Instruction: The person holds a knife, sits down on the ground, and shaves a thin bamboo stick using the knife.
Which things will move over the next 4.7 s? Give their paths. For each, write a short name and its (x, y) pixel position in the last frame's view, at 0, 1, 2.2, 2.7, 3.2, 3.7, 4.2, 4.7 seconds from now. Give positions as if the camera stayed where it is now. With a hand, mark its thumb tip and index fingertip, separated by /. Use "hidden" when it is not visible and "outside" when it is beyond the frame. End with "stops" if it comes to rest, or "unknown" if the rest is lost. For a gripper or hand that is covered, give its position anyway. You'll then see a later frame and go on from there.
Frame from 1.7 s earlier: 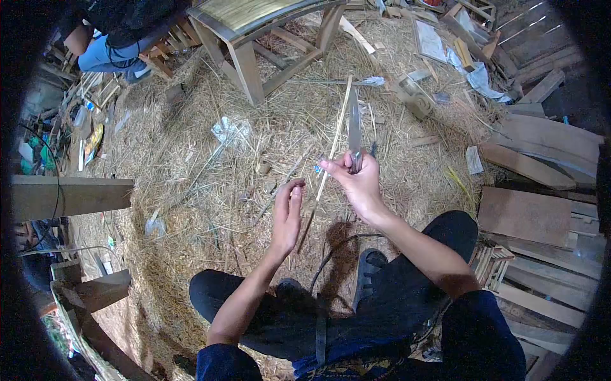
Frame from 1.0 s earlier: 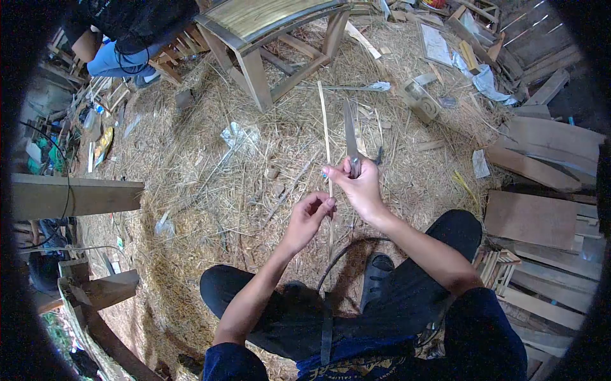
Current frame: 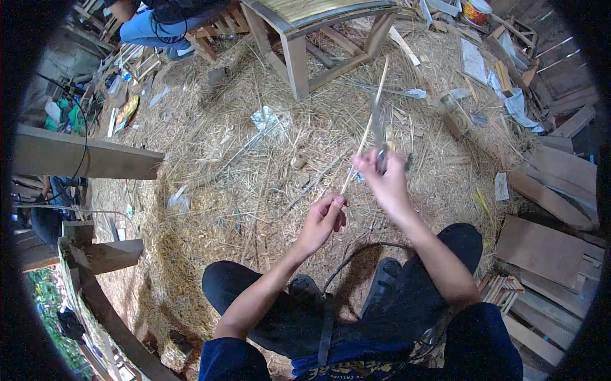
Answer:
steel knife with dark handle: (379, 133) (377, 155) (302, 177) (241, 186) (232, 171) (244, 172) (306, 206) (294, 214)
pale flat bamboo strip: (361, 150) (357, 173) (279, 168) (194, 191) (189, 186) (284, 228) stops
thin greenish bamboo stick: hidden hidden hidden hidden hidden hidden (260, 158) (321, 137)
left hand: (342, 199)/(348, 208) (348, 224)/(352, 243) (295, 200)/(299, 197) (229, 200)/(224, 196) (233, 190)/(226, 188) (224, 187)/(221, 182) (251, 170)/(256, 164) (276, 195)/(295, 190)
right hand: (356, 160)/(370, 166) (354, 185)/(366, 192) (304, 196)/(316, 190) (256, 180)/(241, 164) (244, 166)/(235, 160) (260, 171)/(252, 168) (318, 202)/(310, 194) (313, 201)/(309, 199)

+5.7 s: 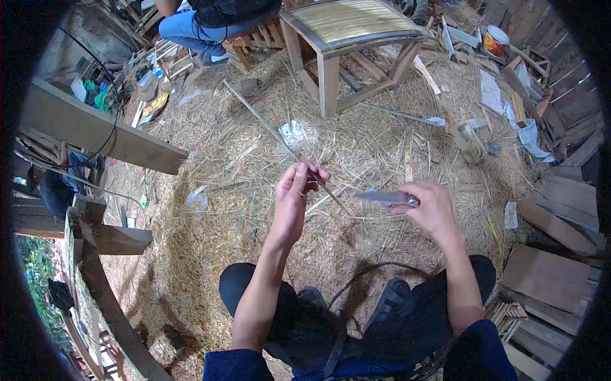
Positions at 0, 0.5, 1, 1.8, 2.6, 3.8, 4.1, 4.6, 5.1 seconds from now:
steel knife with dark handle: (387, 198) (399, 178) (399, 168) (403, 172) (355, 200) (397, 164) (384, 172) (409, 152) (349, 201)
thin greenish bamboo stick: (284, 145) (325, 140) (380, 173) (389, 175) (376, 166) (384, 174) (386, 170) (379, 188) (381, 171)
left hand: (301, 166)/(317, 170) (335, 180)/(341, 180) (371, 207)/(375, 206) (378, 211)/(379, 204) (358, 206)/(362, 208) (348, 215)/(347, 208) (346, 214)/(345, 209) (334, 212)/(336, 211) (335, 210)/(339, 213)
right hand: (401, 208)/(402, 193) (400, 189)/(405, 182) (384, 191)/(382, 185) (391, 183)/(381, 188) (363, 210)/(370, 193) (411, 172)/(404, 173) (404, 176)/(401, 178) (416, 165)/(410, 171) (363, 208)/(366, 205)

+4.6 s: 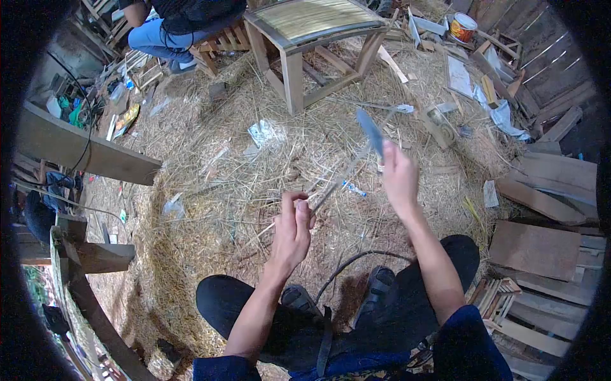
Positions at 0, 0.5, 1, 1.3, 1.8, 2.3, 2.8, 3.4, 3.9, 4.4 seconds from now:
steel knife with dark handle: (374, 136) (319, 191) (353, 154) (344, 159) (321, 191) (323, 194) (319, 200) (364, 154) (310, 191) (316, 201)
thin greenish bamboo stick: (346, 173) (347, 157) (345, 158) (340, 155) (341, 155) (340, 146) (307, 143) (303, 138) (329, 145) (336, 144)
left hand: (303, 201)/(306, 201) (304, 199)/(310, 204) (294, 198)/(311, 205) (288, 194)/(307, 201) (297, 193)/(310, 203) (282, 194)/(310, 197) (303, 188)/(315, 193) (300, 187)/(311, 195) (316, 200)/(317, 203) (319, 200)/(324, 205)
right hand: (382, 148)/(378, 155) (334, 196)/(337, 193) (370, 161)/(363, 164) (354, 176)/(351, 177) (332, 193)/(335, 194) (324, 198)/(335, 205) (322, 205)/(337, 219) (366, 170)/(376, 156) (332, 204)/(331, 193) (340, 208)/(337, 199)

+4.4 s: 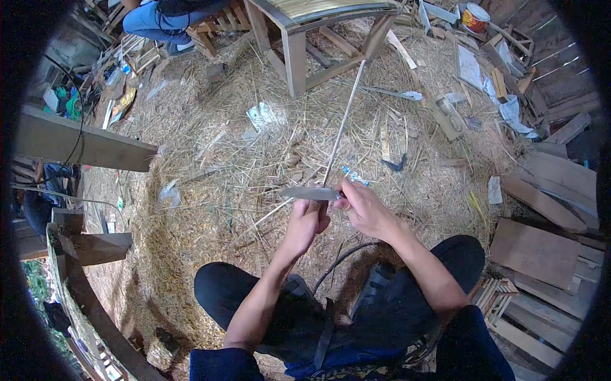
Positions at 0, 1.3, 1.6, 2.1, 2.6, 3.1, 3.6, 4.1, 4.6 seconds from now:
steel knife with dark handle: (317, 194) (326, 195) (364, 159) (337, 168) (339, 170) (329, 180) (326, 190) (451, 122) (350, 167)
thin greenish bamboo stick: (341, 133) (327, 147) (335, 177) (310, 203) (311, 196) (304, 203) (329, 210) (300, 200) (324, 191)
left hand: (320, 194)/(325, 199) (318, 199)/(323, 212) (322, 221)/(330, 236) (303, 202)/(318, 211) (307, 198)/(316, 200) (304, 196)/(313, 202) (326, 213)/(333, 227) (295, 217)/(300, 230) (320, 213)/(321, 204)
right hand: (342, 203)/(340, 193) (348, 193)/(353, 181) (378, 171)/(385, 165) (354, 178)/(363, 171) (356, 178)/(364, 177) (346, 191)/(355, 185) (349, 197)/(356, 182) (441, 149)/(444, 147) (363, 184)/(373, 164)

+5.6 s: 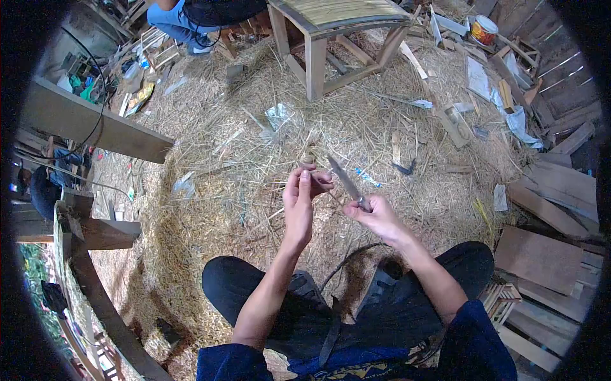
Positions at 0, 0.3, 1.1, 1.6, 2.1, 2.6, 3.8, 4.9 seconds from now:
steel knife with dark handle: (348, 185) (344, 186) (356, 176) (357, 175) (344, 195) (366, 175) (355, 172) (367, 176)
thin greenish bamboo stick: (298, 162) (299, 169) (351, 191) (343, 190) (350, 186) (349, 187) (329, 189) (341, 203)
left hand: (305, 172)/(316, 166) (301, 173)/(312, 175) (346, 202)/(344, 203) (336, 200)/(339, 203) (344, 202)/(349, 208) (346, 205)/(350, 210) (332, 186)/(334, 176) (341, 207)/(348, 198)
right hand: (344, 211)/(346, 214) (345, 207)/(346, 207) (374, 186)/(378, 173) (377, 188)/(382, 174) (358, 204)/(366, 189) (379, 179)/(387, 171) (366, 185)/(376, 183) (386, 184)/(394, 172)

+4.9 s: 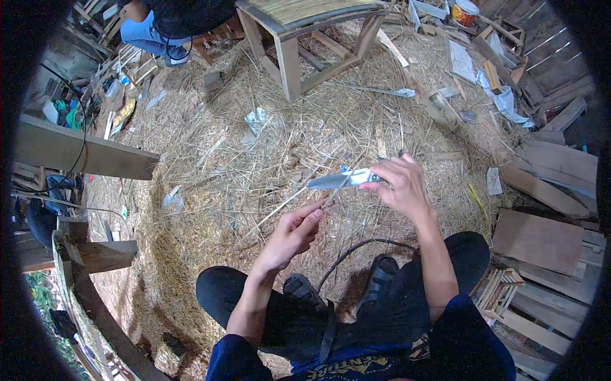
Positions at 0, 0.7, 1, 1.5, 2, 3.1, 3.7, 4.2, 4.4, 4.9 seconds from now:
steel knife with dark handle: (346, 179) (335, 173) (309, 212) (400, 131) (316, 199) (305, 209) (337, 177) (353, 166) (410, 147) (310, 208)
thin greenish bamboo stick: (320, 210) (293, 214) (299, 227) (338, 241) (302, 219) (307, 219) (308, 194) (319, 201) (311, 209) (312, 215)
left hand: (320, 214)/(328, 203) (296, 205)/(305, 202) (308, 211)/(314, 212) (334, 239)/(337, 246) (309, 208)/(316, 213) (309, 215)/(315, 208) (309, 202)/(311, 201) (319, 215)/(322, 209) (311, 212)/(314, 210) (317, 213)/(318, 210)
right hand: (366, 185)/(374, 172) (347, 188)/(355, 179) (328, 216)/(330, 208) (410, 150)/(410, 152) (336, 202)/(337, 198) (323, 212)/(329, 207) (353, 186)/(354, 183) (366, 172)/(369, 170) (412, 155)/(409, 155) (327, 209)/(330, 199)

